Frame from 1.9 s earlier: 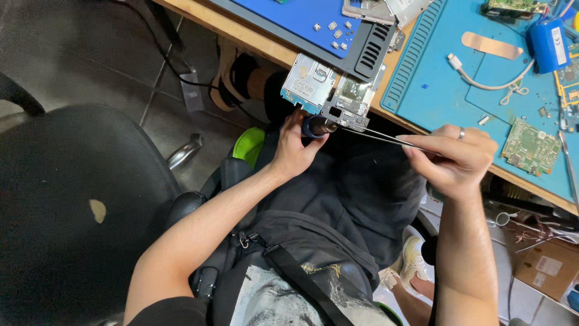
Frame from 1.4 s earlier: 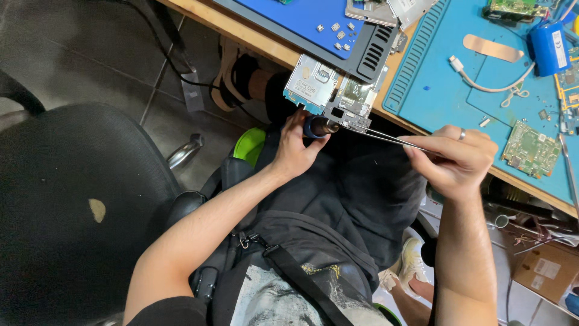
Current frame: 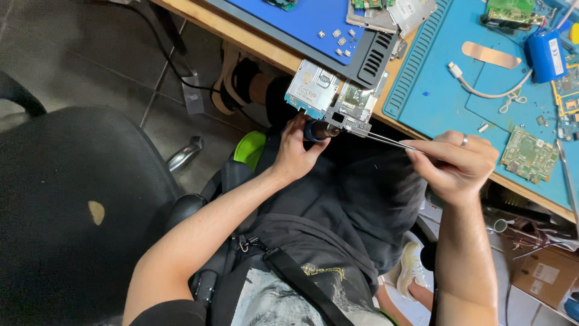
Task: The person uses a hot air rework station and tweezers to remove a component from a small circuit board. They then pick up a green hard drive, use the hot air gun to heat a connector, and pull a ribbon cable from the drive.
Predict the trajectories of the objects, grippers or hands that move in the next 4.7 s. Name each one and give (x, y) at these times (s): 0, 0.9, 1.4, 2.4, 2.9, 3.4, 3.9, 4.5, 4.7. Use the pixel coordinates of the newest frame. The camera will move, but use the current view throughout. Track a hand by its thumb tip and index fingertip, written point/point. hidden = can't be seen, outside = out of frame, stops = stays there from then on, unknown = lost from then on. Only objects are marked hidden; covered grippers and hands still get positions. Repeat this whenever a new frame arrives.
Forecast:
metal tweezers: (396, 144) (398, 74) (387, 71) (407, 146) (402, 146) stops
left hand: (328, 139)/(316, 122) (320, 135)/(309, 117) (320, 133)/(312, 119) (329, 139)/(314, 132) (331, 139)/(318, 118) (330, 139)/(318, 116) (329, 139)/(318, 125) (332, 139)/(317, 110) (333, 141)/(319, 115)
right hand: (411, 147)/(412, 144) (413, 77)/(410, 84) (399, 73)/(397, 80) (415, 147)/(415, 142) stops

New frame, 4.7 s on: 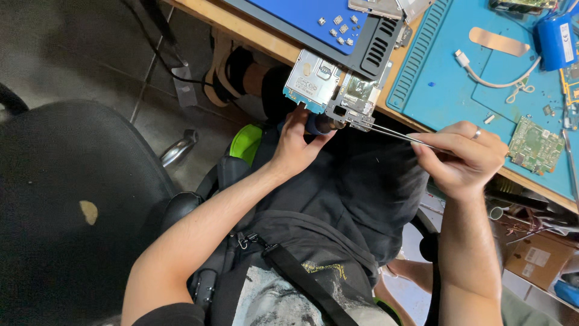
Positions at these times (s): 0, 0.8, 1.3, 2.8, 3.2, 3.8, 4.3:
left hand: (332, 133)/(317, 107) (331, 132)/(319, 113) (331, 132)/(317, 118) (331, 133)/(317, 113) (331, 133)/(315, 118) (330, 132)/(312, 106) (330, 132)/(314, 119)

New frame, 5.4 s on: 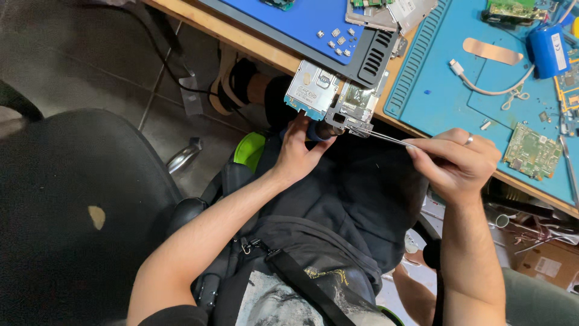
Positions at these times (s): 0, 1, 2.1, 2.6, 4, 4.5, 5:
metal tweezers: (401, 142) (400, 142) (404, 140) (418, 117) (392, 46) (396, 45) (452, 95)
right hand: (411, 142)/(413, 142) (411, 140)/(413, 142) (417, 139)/(420, 142) (432, 119)/(435, 123) (398, 49)/(400, 49) (407, 50)/(407, 49) (466, 104)/(463, 111)

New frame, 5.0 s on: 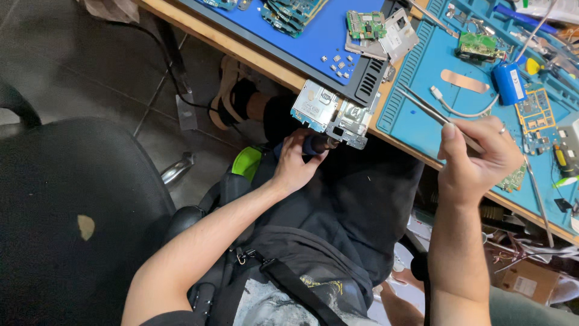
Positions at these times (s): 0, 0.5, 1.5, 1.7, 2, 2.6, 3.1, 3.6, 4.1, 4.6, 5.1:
hot air gun with blue collar: (316, 144) (314, 147) (313, 148) (313, 148) (312, 150) (307, 150) stops
metal tweezers: (436, 116) (427, 155) (403, 165) (399, 164) (390, 161) (378, 153) (368, 145) (368, 145) (370, 143) (371, 146) (376, 168)
dark phone circuit board with silver shields: (352, 121) (352, 121) (352, 121) (352, 121) (352, 121) (352, 121) (352, 121) (352, 121) (352, 121) (354, 124) (361, 136)
right hand: (448, 123)/(446, 130) (438, 173)/(434, 185) (411, 168)/(417, 186) (406, 167)/(409, 182) (397, 166)/(393, 178) (387, 159)/(382, 171) (380, 154)/(372, 165) (378, 151)/(362, 157) (383, 151)/(367, 158) (383, 154)/(371, 163) (388, 175)/(377, 186)

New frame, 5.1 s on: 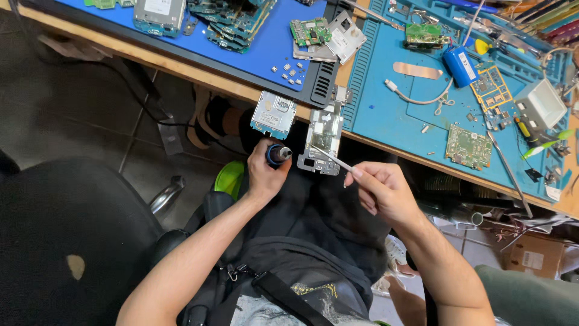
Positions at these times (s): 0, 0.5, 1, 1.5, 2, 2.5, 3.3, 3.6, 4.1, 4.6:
metal tweezers: (343, 165) (350, 194) (366, 193) (365, 113) outside outside (371, 25) (386, 111) (378, 123) (367, 121)
dark phone circuit board with silver shields: (324, 136) (327, 163) (345, 160) (343, 67) outside outside outside stops
right hand: (355, 170)/(347, 182) (364, 202)/(356, 215) (383, 205)/(372, 216) (384, 127)/(372, 142) (312, 7)/(306, 23) outside (387, 36)/(369, 54) (401, 129)/(384, 128) (404, 130)/(399, 121) (402, 133)/(406, 128)

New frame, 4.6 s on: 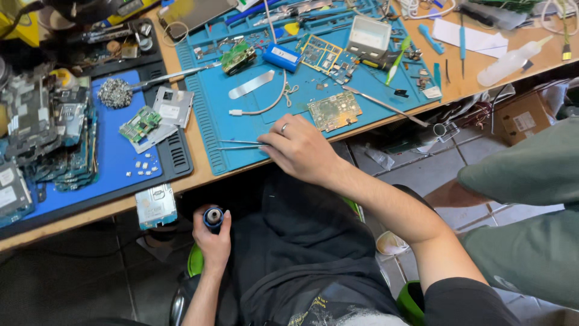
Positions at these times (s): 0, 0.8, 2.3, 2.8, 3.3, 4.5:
banded bundle of green circuit boards: hidden outside outside outside hidden (275, 146)
right hand: (261, 146)/(261, 140) (374, 114)/(373, 109) outside outside unknown

